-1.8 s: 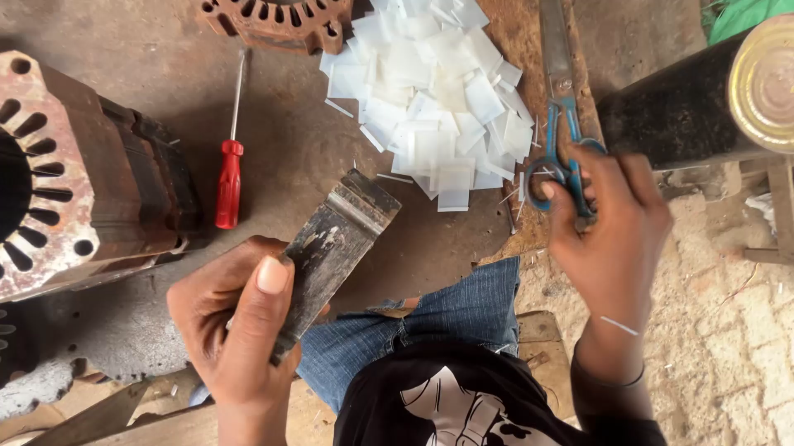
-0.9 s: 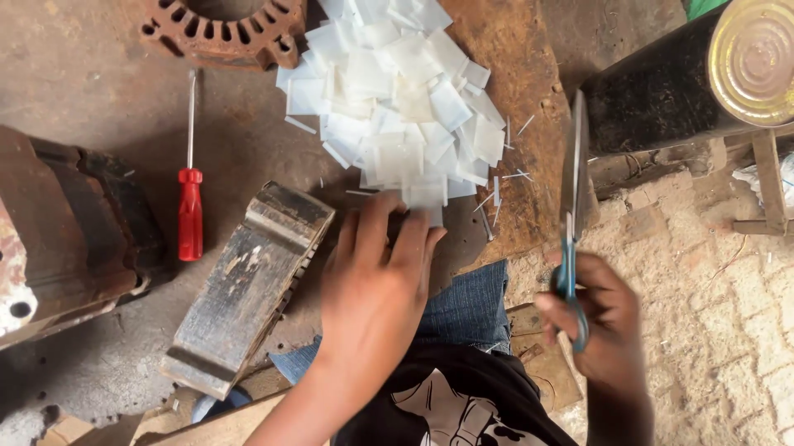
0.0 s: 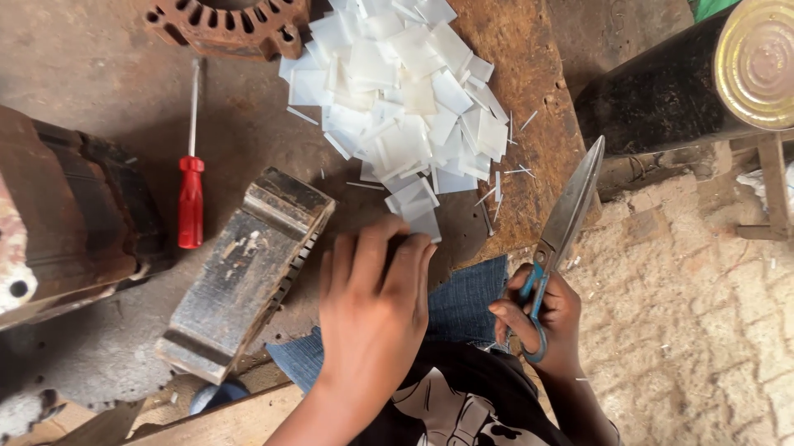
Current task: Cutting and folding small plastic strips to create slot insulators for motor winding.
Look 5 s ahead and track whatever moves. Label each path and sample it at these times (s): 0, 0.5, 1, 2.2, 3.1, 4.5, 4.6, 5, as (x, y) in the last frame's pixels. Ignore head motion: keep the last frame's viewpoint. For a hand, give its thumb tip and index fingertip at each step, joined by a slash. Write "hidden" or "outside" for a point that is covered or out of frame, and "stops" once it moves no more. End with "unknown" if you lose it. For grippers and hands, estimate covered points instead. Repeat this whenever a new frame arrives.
blue-handled scissors: (546, 251) (535, 268) (487, 336) (482, 328) (493, 343) (541, 113) (538, 110) (531, 105)
translucent white plastic piece: (418, 216) (425, 225) (411, 234) (420, 228) (442, 249) (444, 247) (435, 276) (458, 282)
left hand: (428, 252)/(419, 240) (414, 256)/(441, 210) (416, 236)/(423, 204) (431, 238)/(442, 213) (438, 254)/(444, 225) (426, 250)/(435, 226) (445, 283)/(429, 275) (462, 329)/(423, 265)
right hand: (497, 302)/(509, 288) (518, 318)/(506, 298) (521, 400)/(500, 312) (484, 389)/(489, 292) (517, 408)/(511, 322) (567, 197)/(550, 160) (560, 205)/(567, 188) (478, 280)/(473, 269)

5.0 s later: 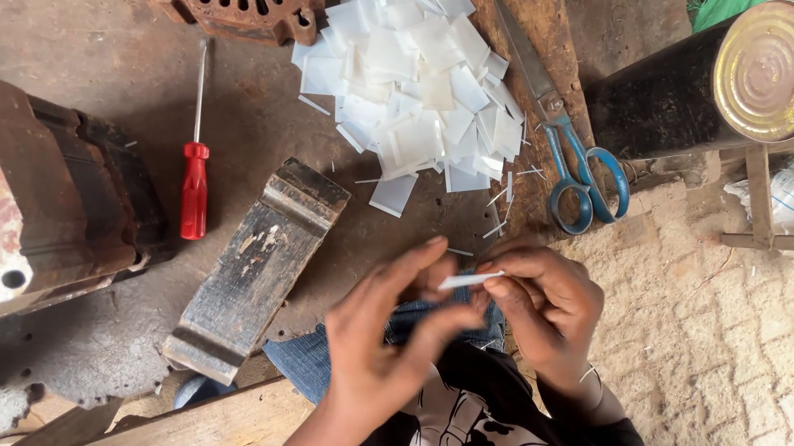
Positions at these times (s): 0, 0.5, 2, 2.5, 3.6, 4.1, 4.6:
small dark metal stator core: (257, 268) (257, 268) (253, 270) (255, 274) (241, 274) (239, 276) (249, 272)
translucent white plastic piece: (469, 280) (444, 316) (318, 266) hidden hidden hidden hidden
left hand: (481, 327)/(444, 261) (465, 349)/(429, 319) (107, 416)/(222, 232) (98, 423)/(230, 236) outside/(172, 212) outside/(173, 215) (161, 427)/(135, 418)
right hand: (494, 278)/(489, 267) (470, 323)/(452, 312) (338, 266)/(331, 259) (317, 270)/(317, 271) (313, 252)/(328, 251) (308, 261)/(326, 260) (457, 257)/(445, 239)

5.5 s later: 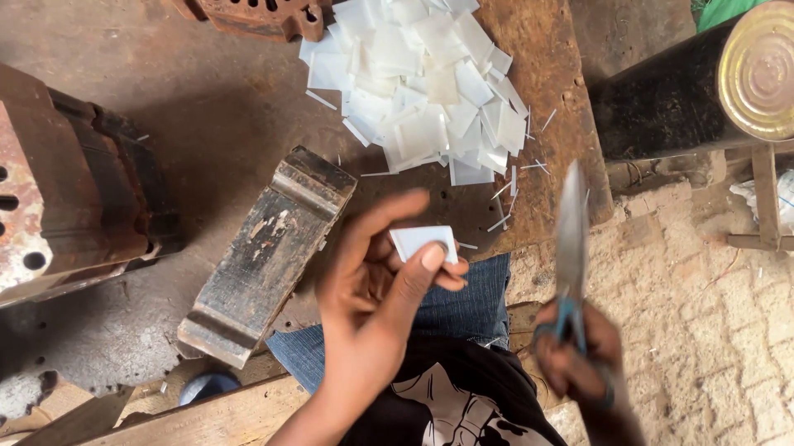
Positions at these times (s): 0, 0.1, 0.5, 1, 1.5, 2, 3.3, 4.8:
blue-handled scissors: (568, 295) (537, 345) (503, 351) (498, 359) (497, 351) (514, 342) (491, 350) (552, 124)
translucent white plastic piece: (423, 243) (423, 242) (438, 250) (449, 271) (454, 268) (439, 242) (439, 257) (445, 323)
left hand: (437, 261)/(429, 219) (433, 252)/(433, 213) (425, 245)/(432, 216) (442, 269)/(445, 249) (449, 265)/(454, 247) (435, 249)/(430, 214) (456, 268)/(466, 255) (452, 362)/(450, 327)
right hand: (564, 345)/(546, 314) (563, 366)/(542, 319) (539, 419)/(523, 330) (533, 428)/(521, 337) (521, 420)/(518, 329) (527, 408)/(544, 326) (495, 420)/(514, 329) (471, 314)/(464, 299)

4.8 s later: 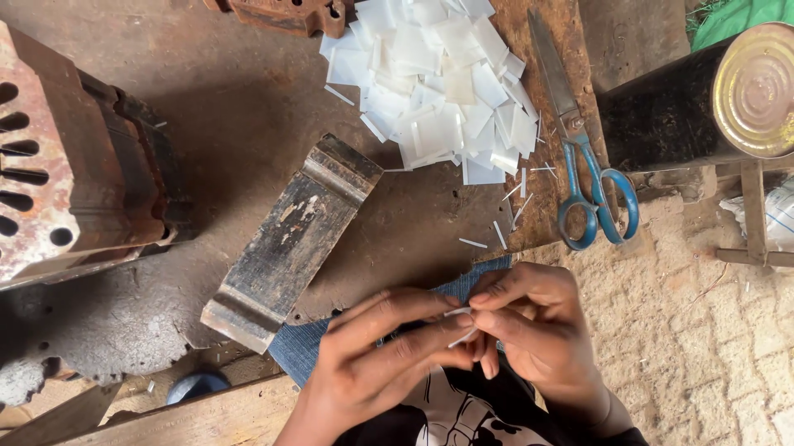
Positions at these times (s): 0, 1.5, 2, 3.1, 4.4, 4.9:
blue-handled scissors: (572, 124) (572, 124) (572, 124) (585, 235) (511, 355) (518, 347)
translucent white plastic piece: hidden hidden hidden (425, 181) (463, 256) (484, 244)
left hand: (467, 356)/(466, 321) (43, 339)/(264, 171) (81, 360)/(233, 183) (434, 206)/(431, 196) (468, 262)/(475, 241) (464, 252)/(461, 235)
right hand: (484, 310)/(476, 295) (360, 201)/(381, 199) (466, 183)/(431, 158) (573, 307)/(594, 253) (523, 420)/(527, 327) (518, 410)/(521, 322)

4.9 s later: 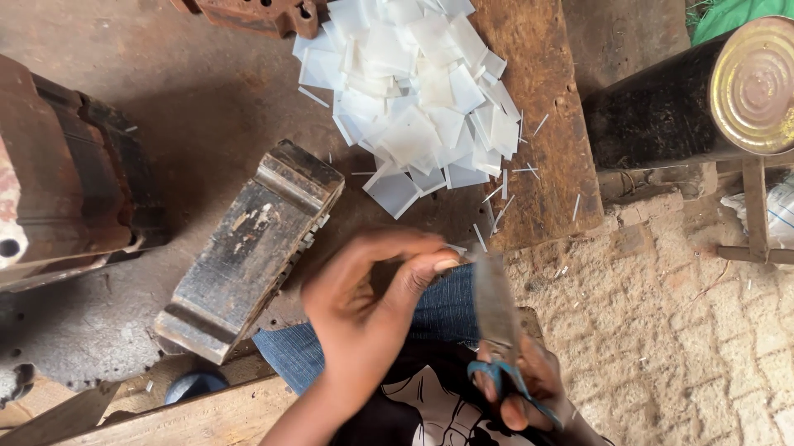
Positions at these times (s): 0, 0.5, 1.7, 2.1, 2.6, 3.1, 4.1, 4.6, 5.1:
blue-handled scissors: (499, 351) (482, 353) (480, 350) (479, 346) (475, 339) (554, 130) (534, 120) stops
small dark metal stator core: (249, 249) (249, 249) (249, 249) (249, 249) (249, 249) (249, 249) (249, 249) (249, 249) (233, 252)
translucent white plastic piece: (452, 250) (416, 256) (413, 249) (410, 249) (425, 258) (411, 255) (399, 314) (365, 269) (333, 225)
left hand: (432, 258)/(428, 241) (424, 256)/(437, 232) (429, 256)/(436, 228) (429, 256)/(434, 231) (440, 264)/(454, 248) (429, 274)/(423, 276) (366, 326)/(372, 315) outside/(116, 207) outside/(229, 169)
right hand: (502, 413)/(504, 323) (516, 420)/(506, 333) (508, 420)/(501, 327) (485, 412)/(499, 325) (488, 410)/(499, 315) (562, 210)/(561, 190) (396, 345)/(393, 289) (345, 217)/(347, 214) (345, 216)/(361, 208)

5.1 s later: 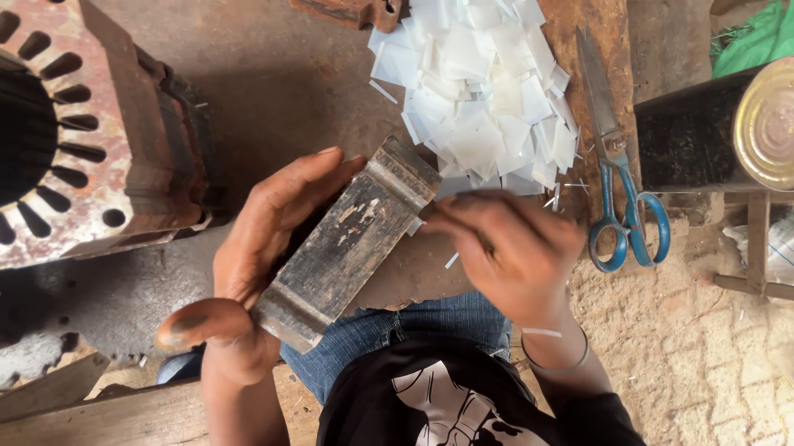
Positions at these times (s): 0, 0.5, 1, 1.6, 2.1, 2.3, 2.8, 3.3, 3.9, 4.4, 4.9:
blue-handled scissors: (612, 146) (612, 146) (625, 169) (600, 285) (570, 323) (534, 360) (525, 358) (526, 364) (521, 347) (516, 359) (526, 365)
translucent white plastic piece: (450, 194) (450, 194) (459, 190) (451, 214) (466, 264) (453, 257) (462, 259) (472, 272) (466, 248) (471, 247) (471, 270)
left hand: (155, 331)/(328, 160) (271, 360)/(314, 203) (487, 239)/(471, 211) (471, 240)/(464, 196) (482, 274)/(476, 267) (485, 264)/(484, 230) (475, 253)/(476, 220) (499, 274)/(500, 247) (502, 261)/(502, 220) (487, 252)/(492, 225) (502, 275)/(502, 253)
right hand: (427, 217)/(446, 212) (469, 199)/(472, 203) (623, 246)/(630, 237) (544, 336)/(546, 304) (550, 368)/(534, 325) (565, 418)/(544, 340) (556, 428)/(542, 342) (553, 432)/(550, 344) (525, 415)/(529, 326) (544, 428)/(546, 342) (550, 437)/(544, 346)

